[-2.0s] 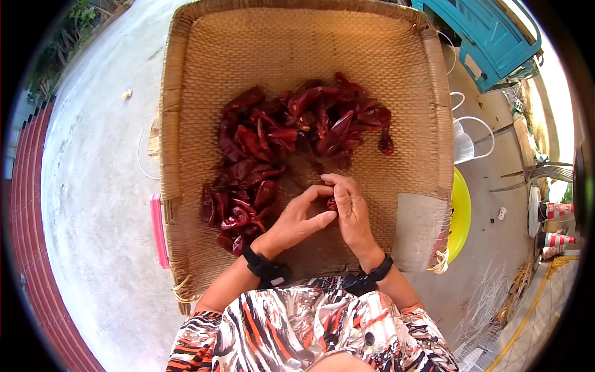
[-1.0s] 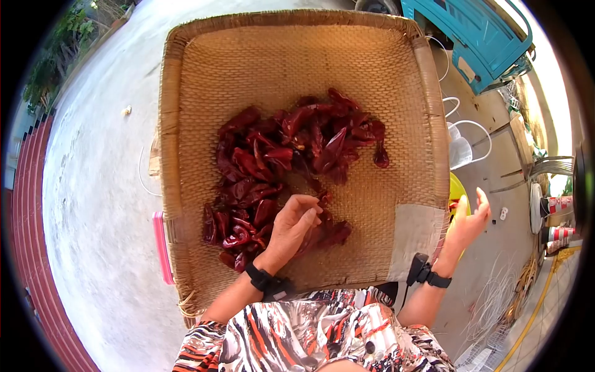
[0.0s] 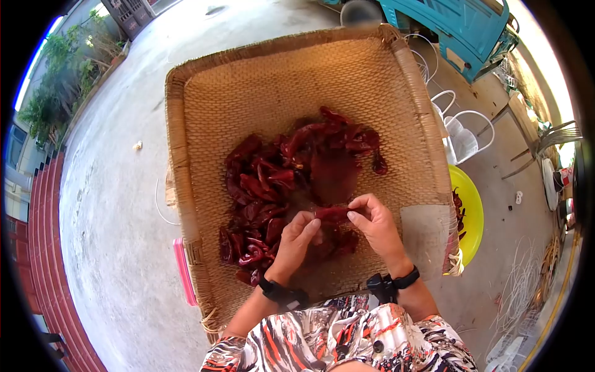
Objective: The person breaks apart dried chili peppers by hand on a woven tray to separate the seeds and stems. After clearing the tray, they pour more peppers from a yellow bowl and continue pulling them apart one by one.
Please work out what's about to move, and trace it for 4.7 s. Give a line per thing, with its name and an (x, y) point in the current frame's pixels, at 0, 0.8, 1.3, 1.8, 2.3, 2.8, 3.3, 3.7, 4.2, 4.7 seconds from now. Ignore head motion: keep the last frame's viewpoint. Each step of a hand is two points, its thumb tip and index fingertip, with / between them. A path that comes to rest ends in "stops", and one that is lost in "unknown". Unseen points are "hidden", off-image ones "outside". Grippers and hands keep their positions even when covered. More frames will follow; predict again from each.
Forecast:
wide flat dried chili: hidden hidden hidden hidden hidden (326, 214) (337, 216) (471, 188) hidden hidden
pointed red dried chili: hidden hidden hidden hidden hidden hidden hidden (331, 217) (334, 214) (380, 202)
left hand: (316, 220)/(319, 221) (329, 228)/(331, 222) (329, 233)/(331, 224) (316, 226)/(315, 217) (317, 226)/(319, 221) (310, 222)/(307, 209) (310, 222)/(317, 220) (331, 240)/(320, 219) (330, 235)/(324, 222) (311, 221)/(309, 213)
right hand: (349, 213)/(350, 206) (370, 153)/(379, 126) (307, 172)/(304, 151) (359, 185)/(365, 163) (341, 195)/(344, 179) (333, 221)/(332, 203) (345, 214)/(346, 201) (475, 192)/(483, 184) (350, 213)/(339, 197) (378, 220)/(380, 212)

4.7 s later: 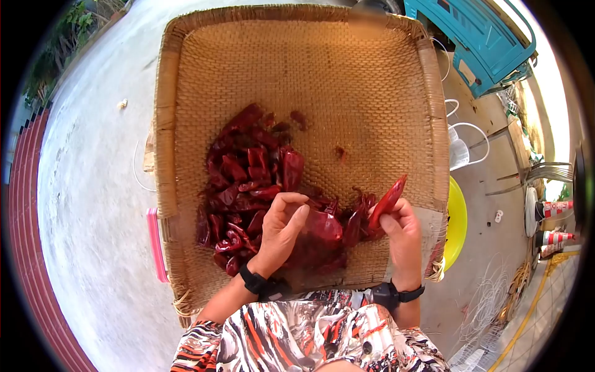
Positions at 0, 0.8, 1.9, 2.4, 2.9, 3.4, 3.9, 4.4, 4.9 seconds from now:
broad red dried chili: (322, 228) (457, 193) hidden hidden hidden hidden hidden hidden hidden
small red dried chili: (368, 206) (368, 206) (372, 214) (455, 219) hidden hidden hidden hidden hidden
slender red dried chili: hidden hidden (325, 214) (323, 214) (347, 216) (466, 222) hidden hidden hidden
long red dried chili: hidden hidden (309, 185) (309, 185) (309, 185) (309, 185) (330, 205) (389, 200) hidden
left hand: (306, 209)/(305, 199) (324, 228)/(322, 210) (319, 223)/(320, 209) (323, 222)/(318, 210) (328, 230)/(330, 217) (291, 201)/(294, 185) (311, 213)/(312, 206) (331, 233)/(334, 220) (337, 254)/(347, 239)
right hand: (379, 218)/(382, 211) (453, 205)/(457, 205) (363, 211)/(367, 208) (455, 214)/(467, 210) (336, 223)/(338, 211) (461, 213)/(466, 209) (378, 214)/(384, 193) (401, 211)/(401, 206) (416, 219)/(421, 210)

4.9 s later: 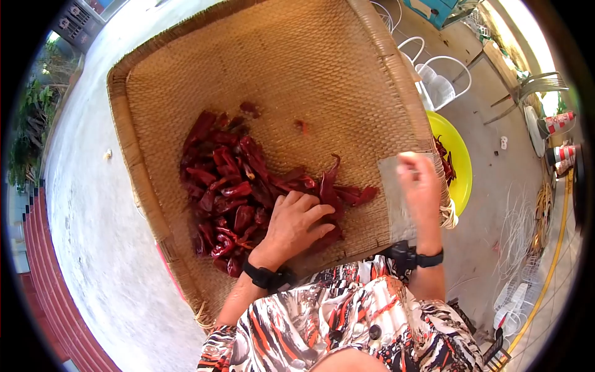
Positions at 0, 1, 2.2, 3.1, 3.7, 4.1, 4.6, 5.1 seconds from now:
short red dried chili: (367, 195) hidden hidden (368, 195) (447, 155) hidden hidden hidden
slender red dried chili: hidden hidden hidden hidden (314, 205) (308, 199) (328, 198) hidden
left hand: (328, 228)/(332, 210) (313, 218)/(317, 201) (290, 198)/(290, 193) (306, 204)/(307, 192) (304, 210)/(305, 199) (310, 208)/(307, 193) (314, 212)/(312, 204) (315, 214)/(317, 202)
right hand: (400, 168)/(403, 156) (329, 204)/(328, 192) (321, 197)/(316, 185) (368, 201)/(369, 189) (443, 161)/(452, 150) (343, 202)/(341, 186) (330, 198)/(331, 192) (415, 160)/(421, 148)

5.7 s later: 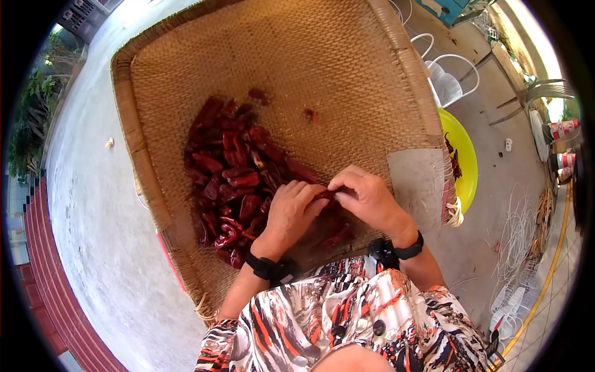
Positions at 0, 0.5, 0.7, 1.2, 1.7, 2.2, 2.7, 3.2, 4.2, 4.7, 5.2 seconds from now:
thin dried chili with curled tip: (333, 193) (464, 148) hidden hidden hidden hidden hidden hidden hidden hidden hidden
small dried chili piece: hidden hidden hidden (329, 192) (439, 145) hidden hidden hidden hidden hidden hidden
red dried chili: hidden hidden hidden hidden (327, 199) (327, 189) (442, 143) hidden hidden hidden hidden
wrinkled red dried chili: hidden hidden hidden hidden hidden hidden hidden hidden (313, 156) (359, 157) hidden
left hand: (323, 201)/(321, 190) (325, 210)/(323, 185) (321, 200)/(317, 178) (319, 198)/(323, 187) (325, 213)/(324, 186) (314, 200)/(315, 181) (301, 187)/(300, 163) (308, 192)/(310, 181) (297, 184)/(296, 170) (313, 194)/(316, 185) (321, 203)/(324, 193)
right hand: (341, 193)/(338, 186) (461, 154)/(464, 145) (380, 181)/(382, 169) (339, 197)/(340, 192) (445, 159)/(448, 155) (325, 198)/(326, 183) (442, 146)/(445, 139) (343, 190)/(346, 168) (380, 156)/(385, 137) (377, 160)/(373, 152) (383, 138)/(389, 115)

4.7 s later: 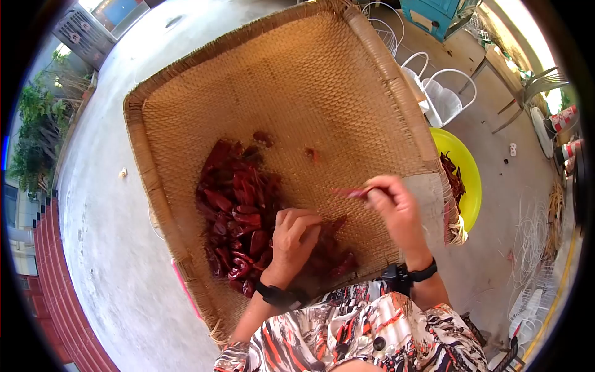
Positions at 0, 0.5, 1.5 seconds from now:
right hand: (372, 194)/(368, 187) (378, 171)/(382, 150) (454, 161)/(462, 149)

